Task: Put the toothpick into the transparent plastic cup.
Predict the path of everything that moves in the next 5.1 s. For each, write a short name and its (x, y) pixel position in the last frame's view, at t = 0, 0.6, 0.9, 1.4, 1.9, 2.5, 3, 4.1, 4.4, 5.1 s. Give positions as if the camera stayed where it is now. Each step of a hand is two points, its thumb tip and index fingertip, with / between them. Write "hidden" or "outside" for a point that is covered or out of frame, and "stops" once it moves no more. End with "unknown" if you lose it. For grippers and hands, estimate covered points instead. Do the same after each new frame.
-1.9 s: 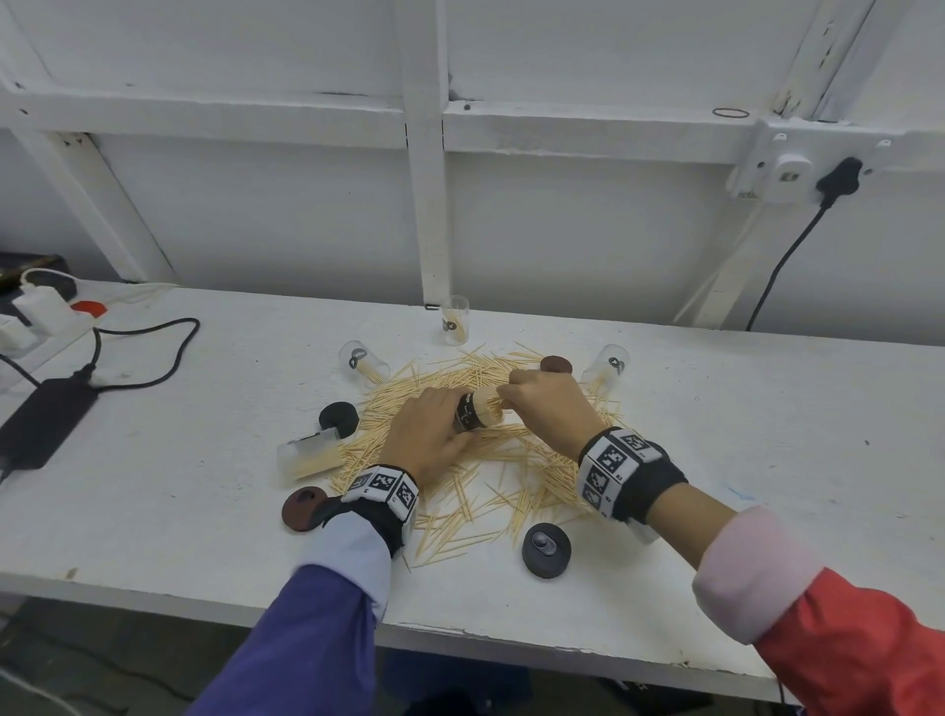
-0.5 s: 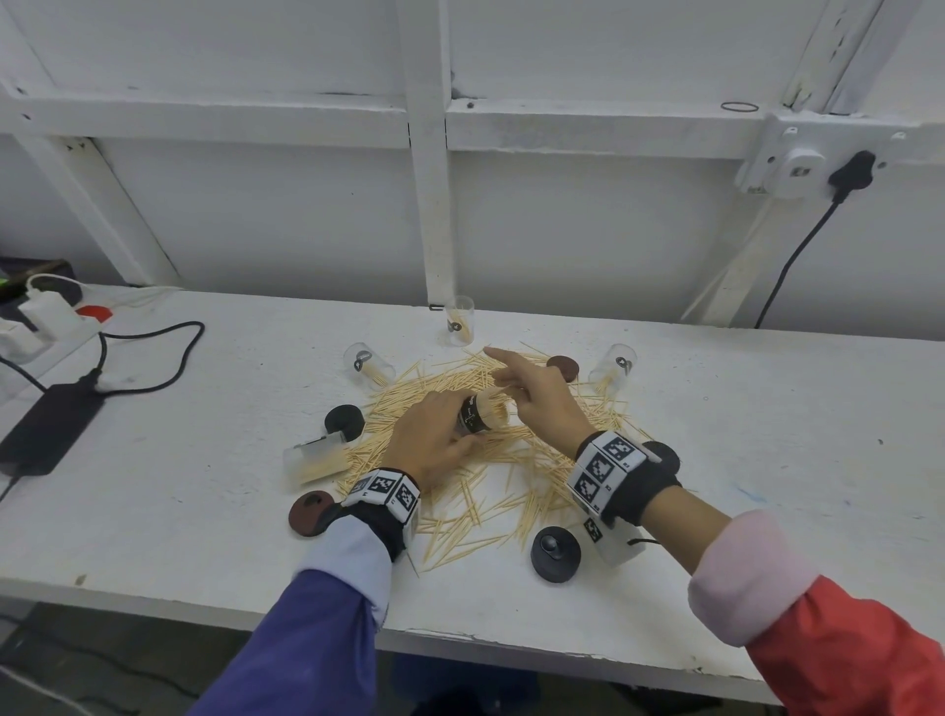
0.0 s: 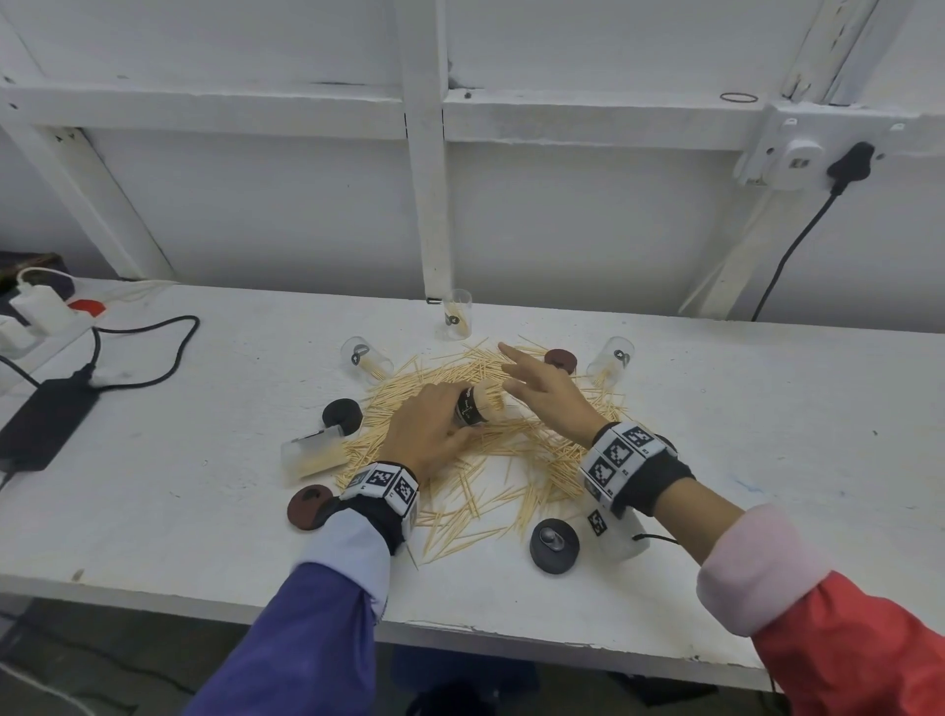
small bunch of toothpicks: hidden hidden hidden hidden (503, 406) (501, 389) (497, 382) (502, 393) stops
left hand: (482, 425)/(472, 386) (463, 415)/(451, 378) (464, 419)/(451, 379) (465, 417)/(452, 379) (462, 415)/(447, 377) (472, 422)/(465, 383) (482, 421)/(472, 383) (484, 427)/(474, 387) stops
right hand: (505, 384)/(502, 342) (496, 452)/(492, 423) (506, 428)/(494, 411) (521, 418)/(527, 428) (516, 405)/(513, 404) (538, 401)/(520, 401) (535, 394)/(499, 367) (505, 401)/(499, 391) (505, 392)/(508, 383) (502, 401)/(494, 392)

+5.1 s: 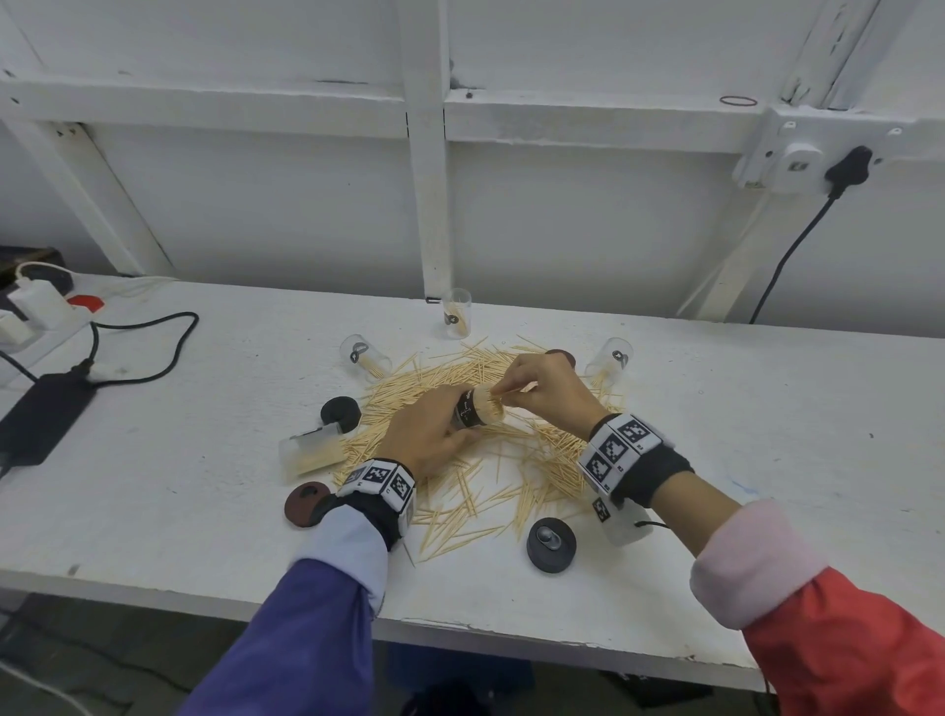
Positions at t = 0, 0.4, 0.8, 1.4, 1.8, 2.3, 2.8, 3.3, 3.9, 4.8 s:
clear plastic cup with black label, full of toothpicks: (477, 407) (479, 409) (479, 410) (474, 403) (475, 403) (479, 403) (478, 404) (483, 387) (467, 396) (459, 391)
left hand: (481, 428)/(474, 387) (481, 427)/(475, 387) (479, 431)/(474, 387) (479, 424)/(470, 382) (481, 424)/(475, 383) (481, 425)/(477, 381) (479, 426)/(477, 384) (469, 424)/(463, 360) (469, 415)/(459, 377) (462, 409)/(447, 373)
right hand: (500, 400)/(493, 391) (501, 388)/(490, 368) (520, 409)/(476, 341) (508, 380)/(501, 340) (491, 374)/(484, 372) (494, 371)/(486, 383) (490, 384)/(487, 387) (485, 413)/(491, 375) (498, 389)/(495, 373) (510, 411)/(512, 423)

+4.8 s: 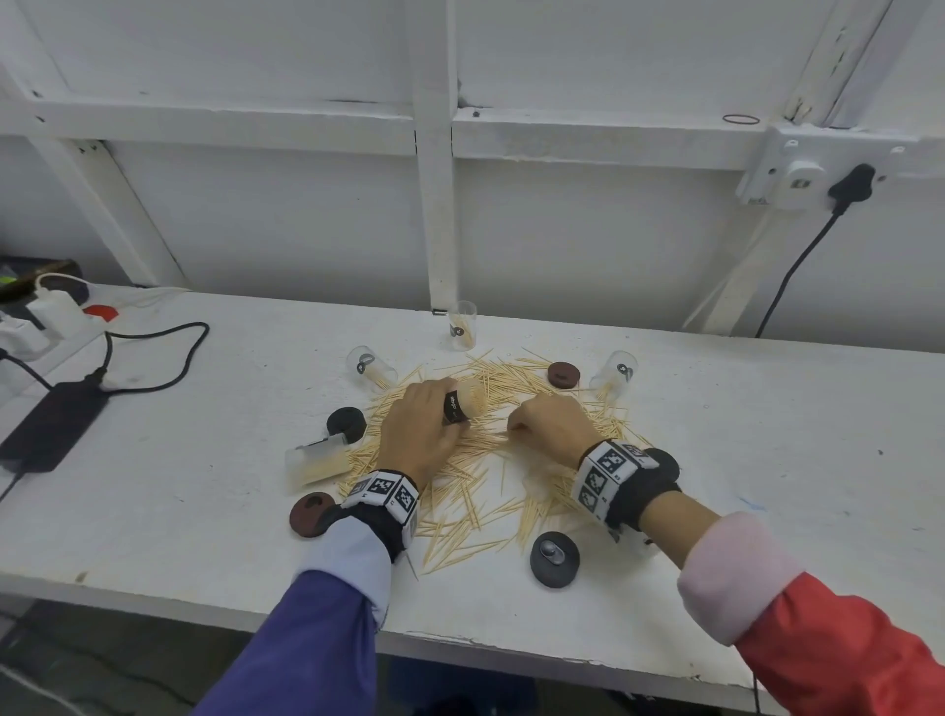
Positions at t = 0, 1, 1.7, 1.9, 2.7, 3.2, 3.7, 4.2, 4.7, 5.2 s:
clear plastic cup with black label, full of toothpicks: (464, 403) (482, 417) (481, 414) (483, 415) (485, 420) (479, 417) (479, 417) (477, 410) stops
small bunch of toothpicks: hidden hidden (498, 403) (498, 402) (503, 405) (500, 390) (502, 395) (494, 383) (488, 382) (480, 386)
left hand: (466, 421)/(452, 385) (487, 436)/(477, 395) (487, 435)/(475, 395) (486, 434)/(474, 395) (487, 438)/(478, 398) (487, 436)/(475, 397) (487, 435)/(475, 396) (484, 430)/(472, 393) stops
right hand: (515, 423)/(517, 435) (507, 399)/(504, 404) (495, 400)/(503, 392) (493, 400)/(500, 396) (498, 403)/(506, 396) (505, 410)/(495, 383) (498, 403)/(502, 386) (496, 364)/(515, 359) (490, 368)/(490, 364) (482, 377)/(478, 377)

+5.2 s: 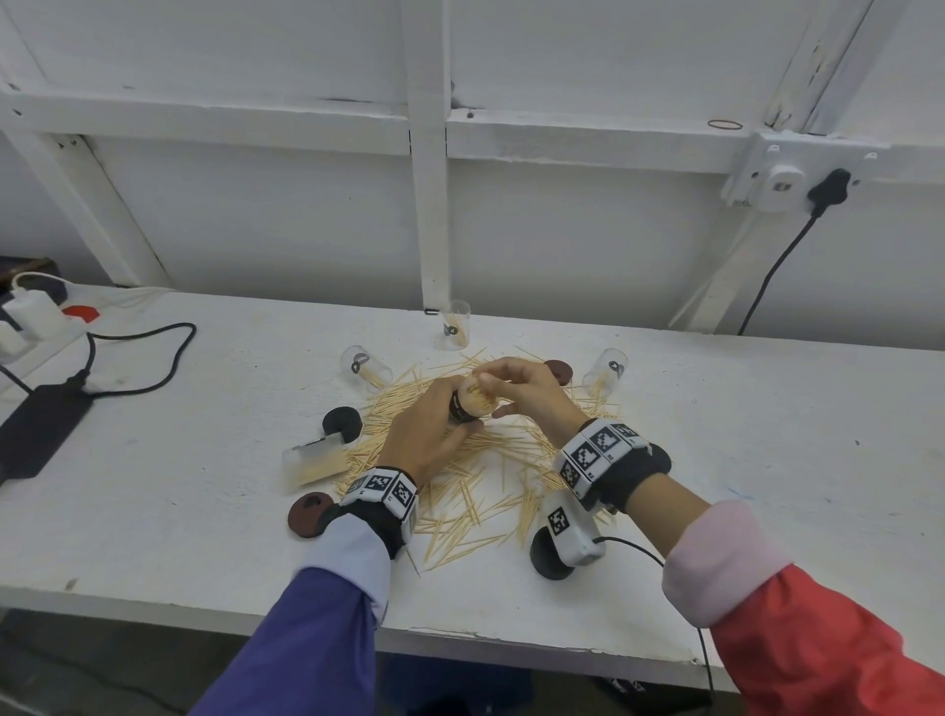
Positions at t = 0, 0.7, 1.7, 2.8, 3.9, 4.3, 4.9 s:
clear plastic cup with black label, full of toothpicks: (471, 402) (467, 402) (474, 415) (487, 432) (494, 446) (489, 442) (496, 447)
left hand: (481, 423)/(468, 385) (478, 426)/(464, 383) (483, 437)/(471, 398) (493, 452)/(489, 410) (502, 470)/(506, 421) (500, 464)/(504, 419) (503, 472)/(510, 422)
right hand: (480, 375)/(476, 375) (533, 449)/(527, 436) (524, 498)/(517, 490) (533, 420)/(531, 424) (522, 428)/(523, 418) (520, 428)/(518, 430) (524, 427)/(520, 429)

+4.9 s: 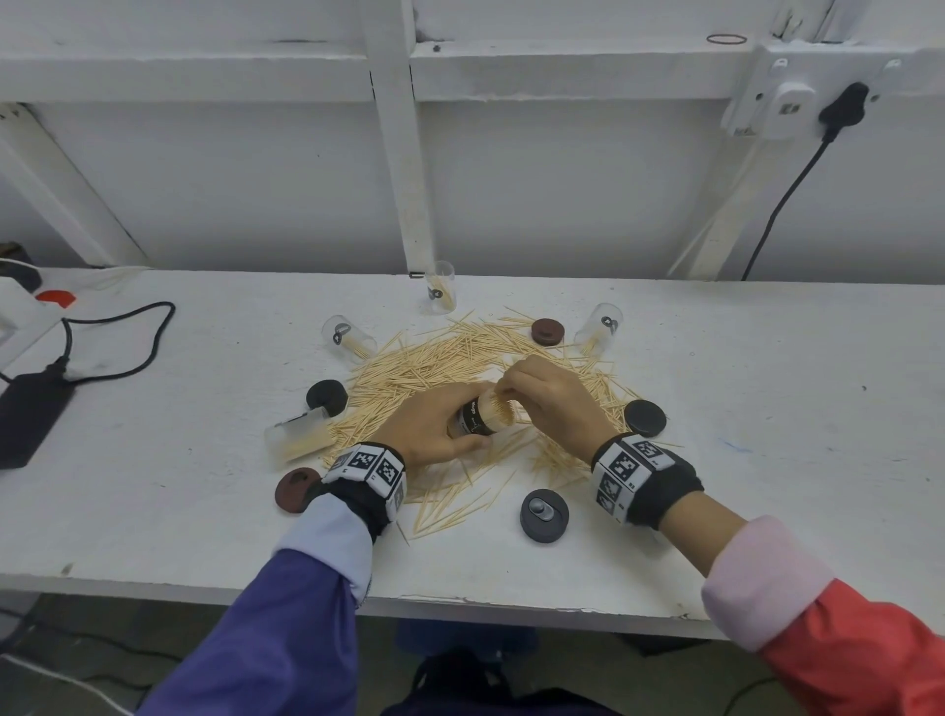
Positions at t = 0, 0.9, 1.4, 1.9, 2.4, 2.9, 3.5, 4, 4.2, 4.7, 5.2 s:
clear plastic cup with black label, full of toothpicks: (483, 413) (486, 402) (476, 392) (463, 379) (467, 382) (469, 385) (462, 382) (470, 388) (475, 392) (483, 402) (487, 410)
small bunch of toothpicks: hidden hidden hidden hidden hidden (509, 404) (500, 401) (503, 376) (499, 380) (504, 389) (505, 398)
left hand: (490, 438)/(496, 386) (501, 429)/(489, 385) (498, 416)/(478, 375) (469, 401)/(464, 362) (468, 404)/(465, 364) (472, 405)/(467, 368) (467, 405)/(461, 365) (474, 408)/(470, 368) (480, 411)/(477, 372) (489, 423)/(490, 379) (491, 432)/(495, 393)
right hand: (511, 391)/(506, 393) (519, 396)/(499, 331) (492, 404)/(483, 350) (502, 437)/(500, 406) (508, 434)/(509, 410) (515, 422)/(513, 411) (519, 396)/(519, 400) (520, 382)/(513, 375) (517, 385)/(508, 376) (514, 395)/(512, 380) (518, 398)/(510, 396)

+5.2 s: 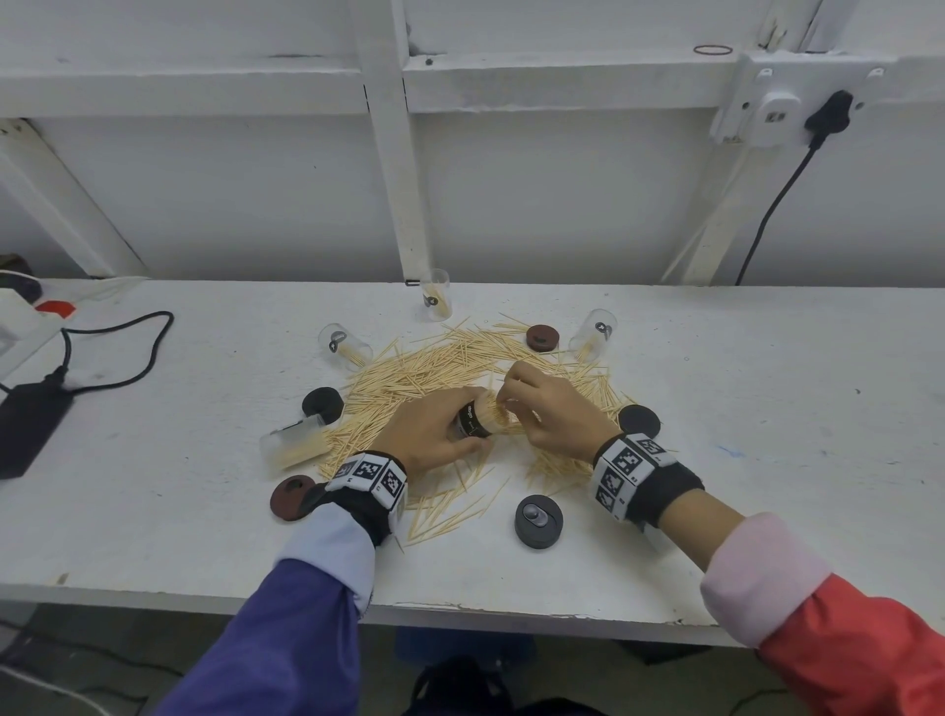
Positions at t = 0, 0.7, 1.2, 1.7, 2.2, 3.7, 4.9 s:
clear plastic cup with black label, full of toothpicks: (481, 416) (481, 419) (481, 416) (481, 422) (483, 420) (487, 418) (470, 395)
left hand: (485, 438)/(489, 399) (490, 444)/(492, 404) (491, 439)/(492, 398) (496, 443)/(495, 405) (495, 442)/(495, 404) (495, 442)/(493, 399) (489, 413)/(475, 378)
right hand: (513, 404)/(504, 402) (510, 407)/(502, 405) (507, 401)/(495, 403) (512, 405)/(495, 403) (512, 396)/(498, 399) (525, 395)/(492, 378) (492, 415)/(484, 350)

